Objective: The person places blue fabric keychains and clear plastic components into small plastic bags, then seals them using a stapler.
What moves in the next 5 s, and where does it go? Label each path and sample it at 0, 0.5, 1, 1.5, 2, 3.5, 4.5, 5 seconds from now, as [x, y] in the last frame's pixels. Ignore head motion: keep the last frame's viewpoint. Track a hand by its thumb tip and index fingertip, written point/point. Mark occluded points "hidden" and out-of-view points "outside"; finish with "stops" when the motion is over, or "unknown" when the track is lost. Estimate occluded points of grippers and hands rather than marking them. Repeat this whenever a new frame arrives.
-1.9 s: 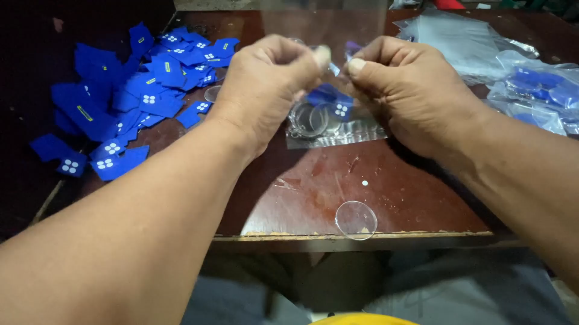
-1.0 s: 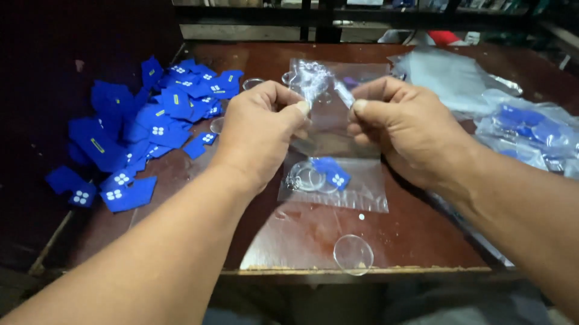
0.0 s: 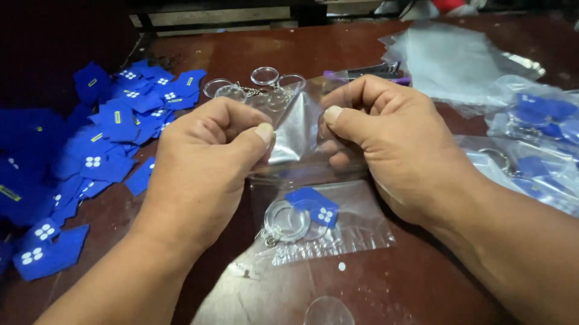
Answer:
small blue fabric piece with white dots: [142, 176] [142, 176] [142, 176] [142, 176] [142, 176] hidden [266, 128] [217, 96]
left hand: [269, 130]/[271, 136] [271, 134]/[271, 133] [266, 138]/[273, 136] [271, 129]/[271, 130] [248, 116]/[235, 85] [133, 152]/[129, 156] [264, 90]/[281, 111] [218, 99]/[229, 75]
right hand: [324, 115]/[324, 110] [330, 120]/[322, 110] [334, 115]/[337, 114] [331, 109]/[329, 115] [328, 117]/[329, 121] [332, 117]/[333, 119] [331, 109]/[328, 112] [332, 113]/[326, 114]

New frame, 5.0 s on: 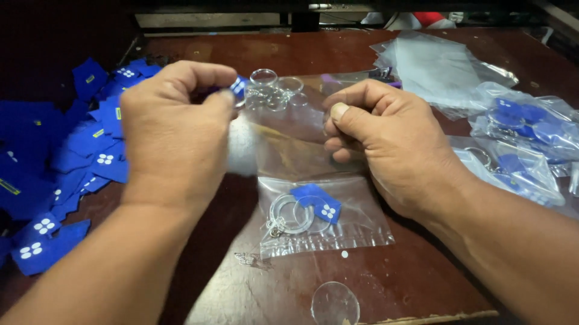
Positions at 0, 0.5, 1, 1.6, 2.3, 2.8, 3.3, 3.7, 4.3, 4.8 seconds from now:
clear plastic bag with keychain parts: [318, 166] [313, 170] [313, 172] [314, 170] [317, 165] [315, 163] [311, 156] [309, 159] [306, 147] [306, 148]
blue fabric piece with yellow label: [112, 116] [112, 116] [126, 112] [105, 87] [194, 91] [267, 117] [287, 117] [285, 116] [318, 88] [335, 83]
small blue fabric piece with white dots: [236, 89] [161, 148] stops
left hand: [228, 97]/[239, 75] [92, 116]/[106, 107] [142, 126]/[114, 125] [100, 114]/[94, 104] [189, 97]/[185, 77] [235, 89]/[272, 106] [284, 104]/[292, 108] [275, 109]/[289, 104] [273, 101]/[279, 104] [270, 104]/[278, 110]
right hand: [332, 111]/[327, 111] [327, 115]/[323, 112] [330, 118]/[326, 116] [328, 113]/[324, 111] [332, 107]/[326, 106] [325, 105]/[323, 102] [315, 95]/[304, 97] [311, 105]/[297, 102] [341, 101]/[338, 77] [350, 70]/[352, 67]

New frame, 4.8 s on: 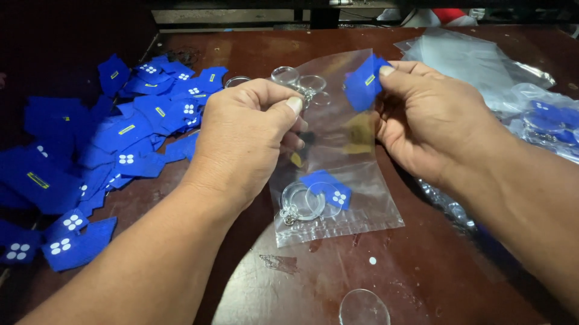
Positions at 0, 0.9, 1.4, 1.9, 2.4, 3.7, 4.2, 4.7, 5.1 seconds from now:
clear plastic bag with keychain parts: [333, 150] [333, 150] [329, 138] [327, 141] [329, 141] [331, 149] stops
blue fabric piece with yellow label: [365, 83] [392, 80] [393, 81] [390, 81] [387, 76] [366, 69] [385, 35] [380, 70] [368, 78]
left hand: [298, 104]/[306, 111] [299, 98]/[306, 104] [305, 90]/[312, 92] [307, 93]/[313, 94] [309, 93]/[316, 98] [311, 94]/[314, 107] [309, 99]/[319, 105] [308, 99]/[316, 106] [308, 100]/[315, 108]
right hand: [381, 70]/[382, 67] [386, 75]/[385, 68] [386, 77]/[390, 78] [376, 83]/[387, 84] [384, 77]/[390, 79] [368, 64]/[367, 69] [383, 44]/[390, 37] [387, 66]/[395, 68] [369, 70]/[379, 83]

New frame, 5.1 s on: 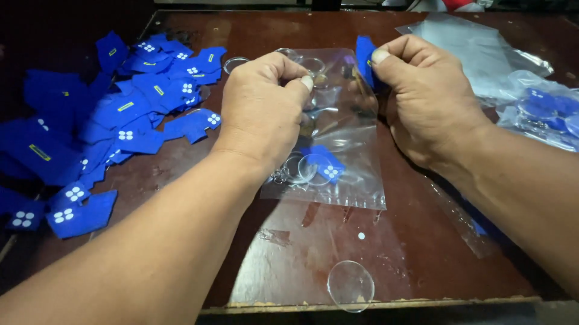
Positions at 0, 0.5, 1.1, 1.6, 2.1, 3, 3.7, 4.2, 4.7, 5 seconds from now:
clear plastic bag with keychain parts: [326, 131] [328, 128] [328, 122] [327, 122] [329, 133] [330, 140] [339, 133] stops
blue fabric piece with yellow label: [366, 61] [368, 62] [369, 67] [365, 65] [383, 46] [390, 32] [404, 30] [355, 52] [366, 41] [372, 24]
left hand: [307, 82]/[313, 91] [307, 81]/[309, 86] [303, 79]/[309, 83] [302, 80]/[308, 84] [312, 90]/[314, 99] [312, 97]/[314, 102] [297, 93]/[309, 92] [308, 80]/[303, 88] [304, 82]/[307, 84] [310, 85]/[310, 88]
right hand: [368, 53]/[377, 66] [364, 57]/[378, 70] [367, 56]/[378, 68] [371, 53]/[381, 67] [394, 38]/[402, 42] [397, 38]/[402, 34] [396, 48]/[399, 39] [355, 62]/[358, 59] [365, 53]/[366, 49] [368, 33]/[372, 32]

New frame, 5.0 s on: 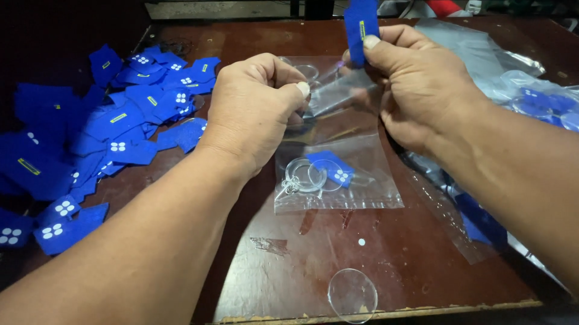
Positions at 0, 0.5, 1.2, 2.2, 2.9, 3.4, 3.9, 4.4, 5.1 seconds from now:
clear plastic bag with keychain parts: [335, 135] [336, 136] [332, 128] [319, 132] stops
blue fabric piece with yellow label: [362, 29] [355, 49] [308, 106] [302, 108] [341, 83] [348, 83] stops
left hand: [303, 92]/[303, 94] [302, 87]/[299, 93] [292, 80]/[294, 83] [285, 76]/[282, 78] [287, 83]/[284, 82] [289, 86]/[287, 85] stops
right hand: [359, 38]/[362, 37] [354, 52]/[359, 53] [370, 43]/[365, 51] [350, 117]/[313, 112] [352, 87]/[355, 93] [349, 93]/[351, 70] [358, 92]/[362, 85] [356, 90]/[353, 87] [359, 82]/[358, 88]

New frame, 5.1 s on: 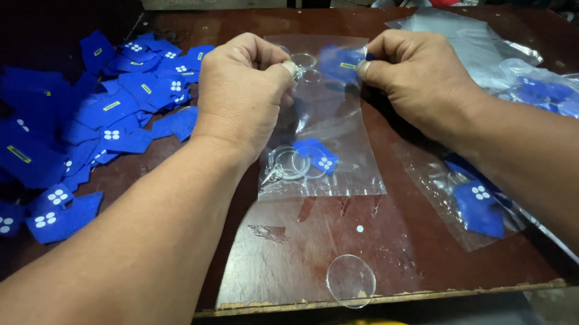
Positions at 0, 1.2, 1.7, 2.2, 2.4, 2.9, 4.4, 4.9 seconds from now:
clear plastic bag with keychain parts: [320, 117] [326, 122] [325, 125] [326, 125] [326, 128] [328, 147] [323, 132] [324, 135]
blue fabric piece with yellow label: [344, 65] [340, 32] [343, 25] [334, 31] [332, 37] [354, 30] [346, 28] [356, 20]
left hand: [289, 71]/[285, 73] [297, 67]/[294, 78] [297, 72]/[300, 80] [300, 69]/[297, 81] [300, 72]/[298, 83] [311, 88]/[314, 93] [294, 67]/[297, 74] [295, 67]/[299, 66]
right hand: [358, 69]/[357, 74] [345, 42]/[357, 44] [353, 35]/[358, 26] [344, 42]/[350, 41] [338, 51]/[351, 46] [358, 41]/[370, 38] [357, 41]/[361, 43] [365, 40]/[368, 37]

